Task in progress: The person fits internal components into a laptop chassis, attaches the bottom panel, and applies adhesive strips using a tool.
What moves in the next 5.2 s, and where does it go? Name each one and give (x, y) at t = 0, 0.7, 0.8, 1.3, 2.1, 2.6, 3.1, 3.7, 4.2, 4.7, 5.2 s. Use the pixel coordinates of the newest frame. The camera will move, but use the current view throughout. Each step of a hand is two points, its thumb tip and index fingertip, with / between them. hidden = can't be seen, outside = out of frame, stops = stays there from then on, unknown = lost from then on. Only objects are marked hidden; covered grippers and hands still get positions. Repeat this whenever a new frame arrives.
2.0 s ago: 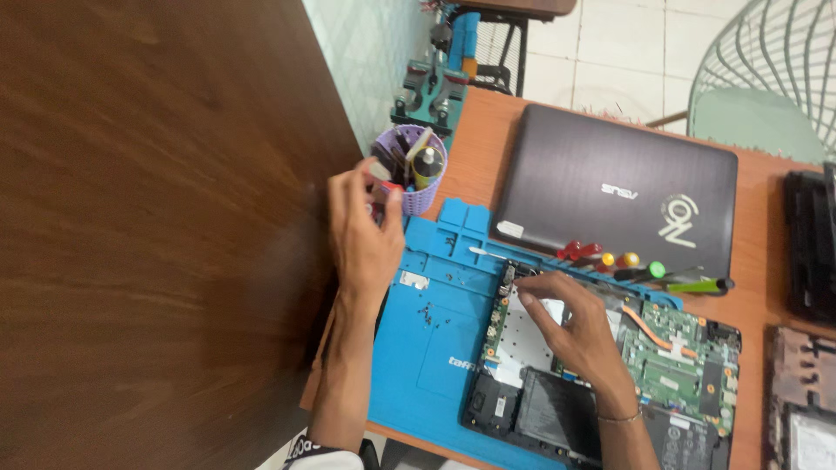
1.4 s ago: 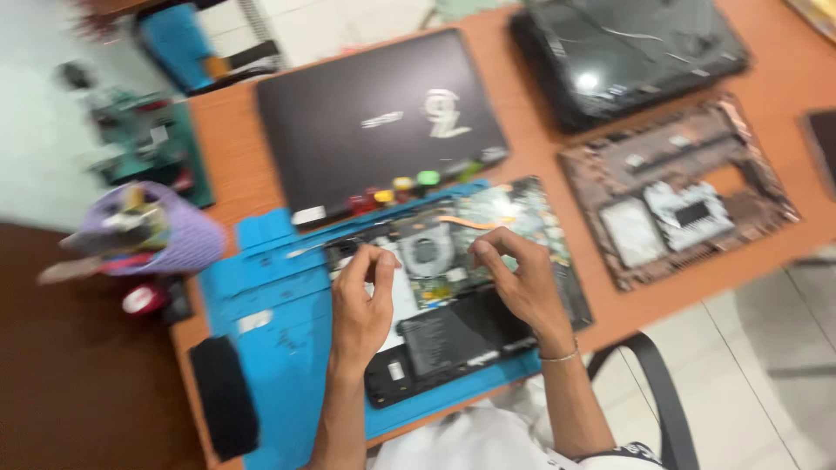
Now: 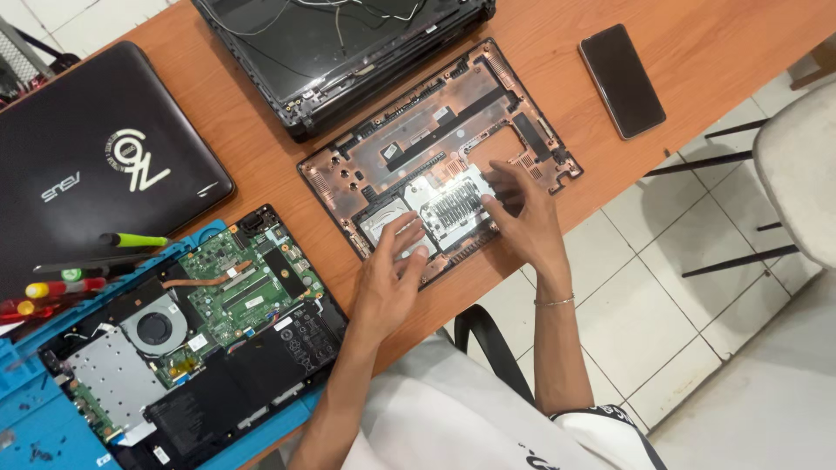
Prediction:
silver metal shield plate: (452, 205) (438, 210) (432, 211) (287, 228) (88, 188) (104, 196) (122, 184) stops
black laptop bottom panel with copper lining: (439, 164) (439, 164) (439, 164) (439, 164) (439, 164) (439, 164) (439, 164) (426, 176) (415, 173) (415, 173) (335, 211)
left hand: (423, 249)/(414, 216) (405, 253)/(395, 222) (397, 254)/(387, 221) (243, 276)/(236, 239) (25, 209)/(26, 187) (51, 214)/(56, 194) outside (318, 247)/(297, 205) (336, 242)/(307, 209) (328, 250)/(290, 219) (231, 309)/(187, 289)
right hand: (484, 200)/(493, 164) (475, 203)/(472, 165) (471, 203)/(470, 165) (348, 218)/(337, 164) (140, 181)/(117, 137) (137, 186)/(112, 148) (177, 170)/(164, 140) (469, 148)/(469, 116) (515, 141)/(530, 105) (529, 132)/(527, 114) (444, 145)/(435, 120)

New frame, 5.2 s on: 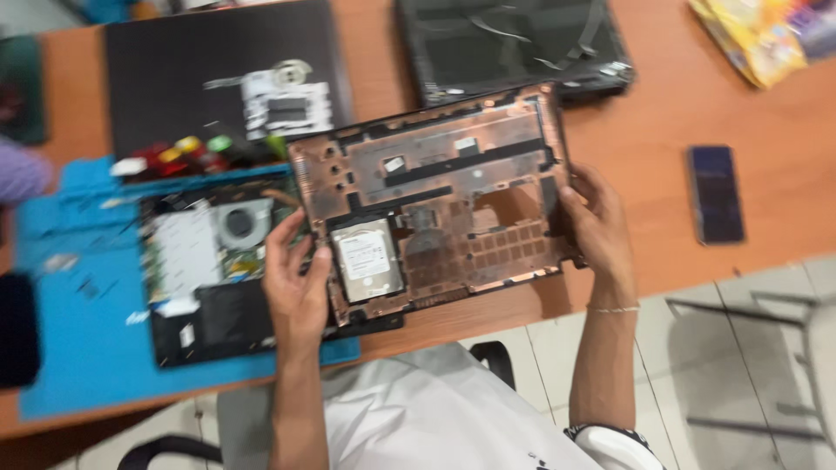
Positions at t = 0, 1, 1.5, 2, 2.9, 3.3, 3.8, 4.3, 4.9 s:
black laptop bottom panel with copper lining: (438, 206) (327, 201) (329, 209) (308, 252) (312, 269) (313, 261) (318, 261) (329, 254) (328, 253)
left hand: (327, 250)/(298, 217) (145, 289)/(135, 271) (109, 279)/(69, 252) (4, 320)/(59, 255) (108, 322)/(109, 259) (131, 313)/(125, 251) (140, 308)/(134, 263) (196, 299)/(162, 257) (186, 262)/(153, 230)
right hand: (563, 188)/(562, 164) (419, 201)/(415, 184) (468, 188)/(440, 155) (423, 205)/(387, 216) (354, 252)/(370, 168) (362, 230)/(360, 175) (385, 226)/(372, 189) (375, 240)/(372, 190) (366, 214)/(382, 170)

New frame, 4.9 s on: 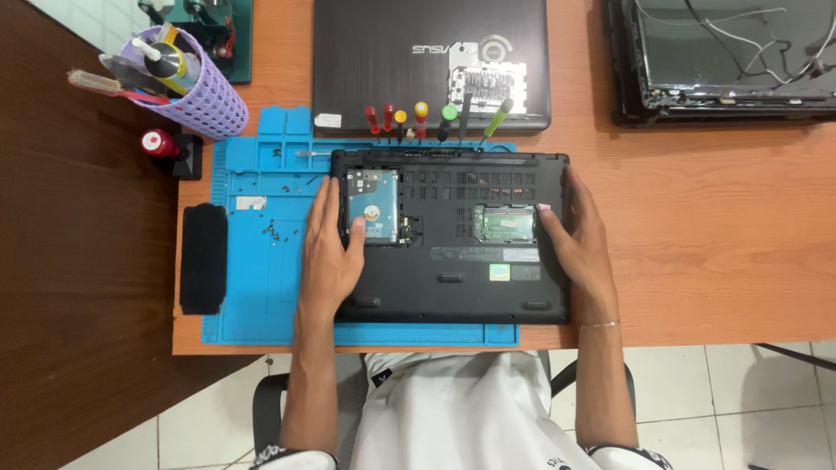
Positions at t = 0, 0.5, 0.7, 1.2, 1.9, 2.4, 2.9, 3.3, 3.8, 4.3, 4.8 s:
black laptop bottom panel with copper lining: (451, 236) (447, 238) (450, 238) (448, 236) (451, 238) (454, 244) (452, 247) (461, 255) (454, 256) stops
laptop chassis with motherboard: (451, 236) (447, 237) (450, 237) (448, 235) (452, 237) (455, 243) (453, 247) (462, 255) (456, 256) stops
left hand: (358, 220)/(331, 182) (346, 173)/(334, 147) (346, 174)/(336, 149) (347, 157)/(344, 148) (389, 134)/(382, 141) (399, 135)/(378, 168) (481, 179)/(455, 186) (524, 190)/(502, 186) (554, 194)/(510, 202) (586, 193)/(527, 200) (574, 184)/(518, 193)
right hand: (543, 211)/(566, 169) (548, 154)/(554, 154) (547, 157)/(553, 158) (549, 154)/(551, 153) (568, 158)/(566, 161) (564, 168)/(554, 174) (579, 187)/(571, 186) (590, 196)/(581, 199) (612, 185)/(593, 212) (638, 172)/(598, 207) (638, 182)/(598, 207)

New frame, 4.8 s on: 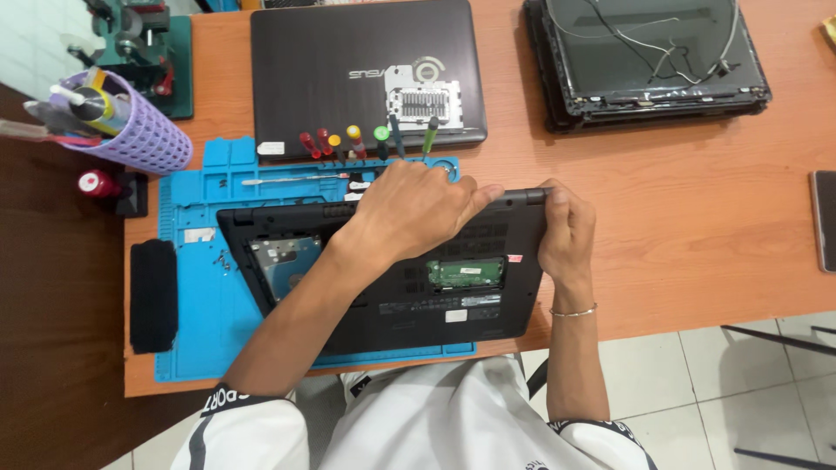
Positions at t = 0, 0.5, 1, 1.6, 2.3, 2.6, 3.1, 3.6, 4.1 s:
black laptop bottom panel with copper lining: (389, 272) (398, 270) (405, 267) (401, 266) (404, 261) stops
laptop chassis with motherboard: (389, 272) (398, 270) (405, 267) (401, 266) (404, 261) stops
left hand: (495, 196)/(448, 208) (448, 180)/(410, 205) (385, 168)/(359, 198) (304, 159)/(284, 211) (220, 166)/(255, 207) (228, 202)/(258, 243) (245, 218)/(268, 257) (252, 227)/(276, 256) (261, 229)/(279, 260)
right hand: (561, 188)/(532, 214) (563, 182)/(538, 203) (567, 182)/(542, 201) (571, 180)/(548, 198) (568, 172)/(552, 198) (562, 167)/(551, 198) (551, 180)/(528, 198) (528, 202)/(512, 217) (521, 208)/(503, 218)

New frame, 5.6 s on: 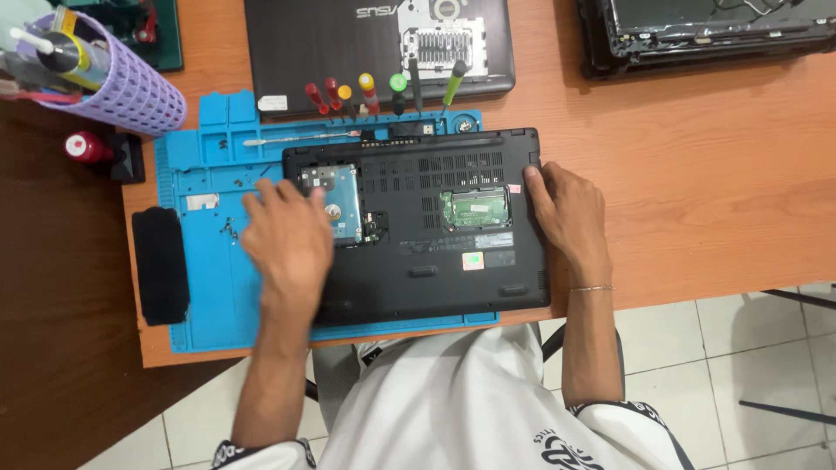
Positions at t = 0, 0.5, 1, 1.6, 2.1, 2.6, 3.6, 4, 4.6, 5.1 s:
left hand: (319, 191)/(286, 197) (438, 223)/(409, 172) (446, 224)/(423, 169) (495, 212)/(503, 159) (508, 215)/(526, 166) (519, 286)/(539, 238) (369, 248)/(366, 221) (375, 243)/(371, 226) (372, 242)/(369, 224) (371, 243)/(375, 230)
right hand: (529, 169)/(542, 187) (518, 184)/(538, 194) (524, 200)/(537, 199) (520, 227)/(537, 225) (515, 270)/(540, 233) (565, 247)/(554, 223) (407, 255)/(400, 223) stops

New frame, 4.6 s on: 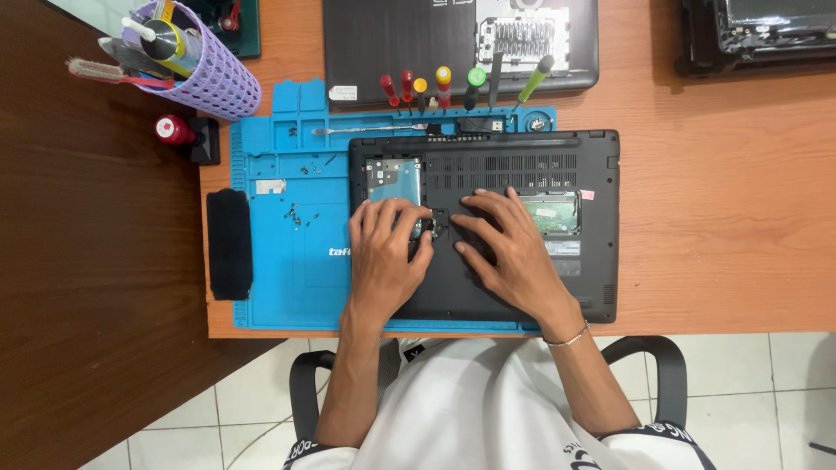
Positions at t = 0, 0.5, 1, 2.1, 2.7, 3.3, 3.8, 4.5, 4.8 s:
left hand: (427, 235)/(425, 216) (426, 236)/(431, 223) (427, 248)/(430, 228) (417, 244)/(426, 238) (409, 237)/(430, 226) (405, 238)/(430, 229) (420, 239)/(428, 236) (406, 241)/(427, 232) (414, 241)/(429, 236)

